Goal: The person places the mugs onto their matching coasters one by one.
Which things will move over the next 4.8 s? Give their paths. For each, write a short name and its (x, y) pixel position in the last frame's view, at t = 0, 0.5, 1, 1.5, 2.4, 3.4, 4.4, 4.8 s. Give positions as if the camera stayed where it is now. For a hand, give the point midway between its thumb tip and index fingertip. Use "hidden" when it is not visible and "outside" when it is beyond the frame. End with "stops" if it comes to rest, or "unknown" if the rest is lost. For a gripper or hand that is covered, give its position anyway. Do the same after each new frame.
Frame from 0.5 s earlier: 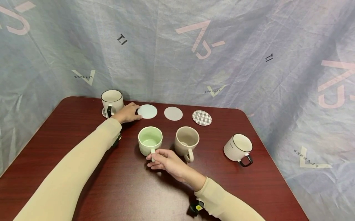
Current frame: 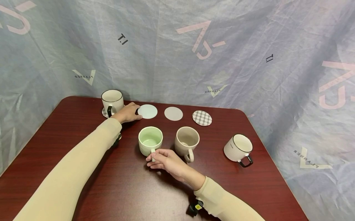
light green mug: (150, 142) (150, 142) (151, 141) (151, 141) (152, 134) (152, 122) (151, 115) (152, 113)
right hand: (150, 157) (150, 157) (150, 157) (149, 155) (151, 147) (150, 133) (150, 124) (150, 122)

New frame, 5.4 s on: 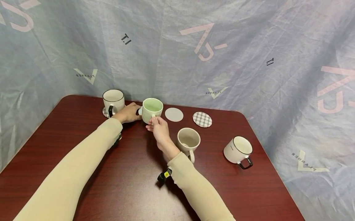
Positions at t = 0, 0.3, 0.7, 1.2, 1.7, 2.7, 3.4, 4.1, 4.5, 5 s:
light green mug: (152, 111) (152, 110) (152, 108) (152, 107) (151, 106) stops
right hand: (151, 120) (151, 118) (151, 115) (151, 114) (150, 112) (150, 111) (149, 110) stops

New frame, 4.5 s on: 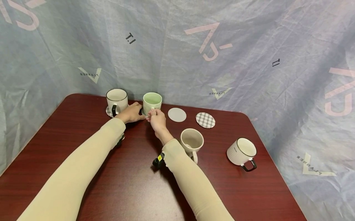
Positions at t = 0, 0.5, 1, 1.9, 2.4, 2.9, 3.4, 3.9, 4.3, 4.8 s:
right hand: (150, 111) (150, 111) (150, 110) (155, 111) (156, 113) (158, 112) (176, 111) (194, 115) (207, 122) (212, 126)

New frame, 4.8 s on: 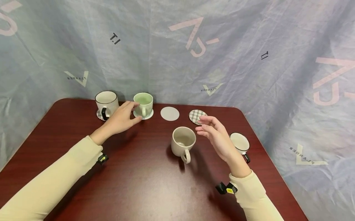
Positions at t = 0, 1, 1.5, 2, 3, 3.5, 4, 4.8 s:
left hand: (140, 111) (159, 114) (163, 116) (164, 114) stops
right hand: (201, 122) (208, 130) (210, 134) (211, 137) (211, 140) stops

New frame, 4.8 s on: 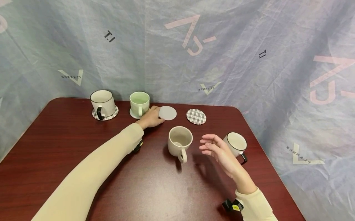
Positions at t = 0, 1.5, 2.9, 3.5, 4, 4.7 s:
right hand: (205, 141) (194, 149) (182, 157) stops

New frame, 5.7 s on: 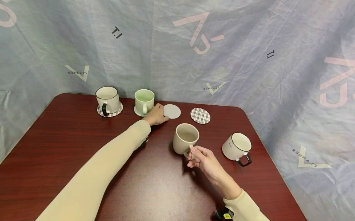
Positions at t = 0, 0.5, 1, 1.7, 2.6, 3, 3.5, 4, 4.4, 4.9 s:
taupe mug: (186, 139) (187, 135) (188, 129) (187, 121) (185, 113) (185, 109) (183, 105) (181, 104) (179, 103) (177, 103)
right hand: (190, 153) (192, 150) (192, 143) (191, 134) (188, 124) (187, 119) (185, 114) (183, 112) (181, 111) (179, 110)

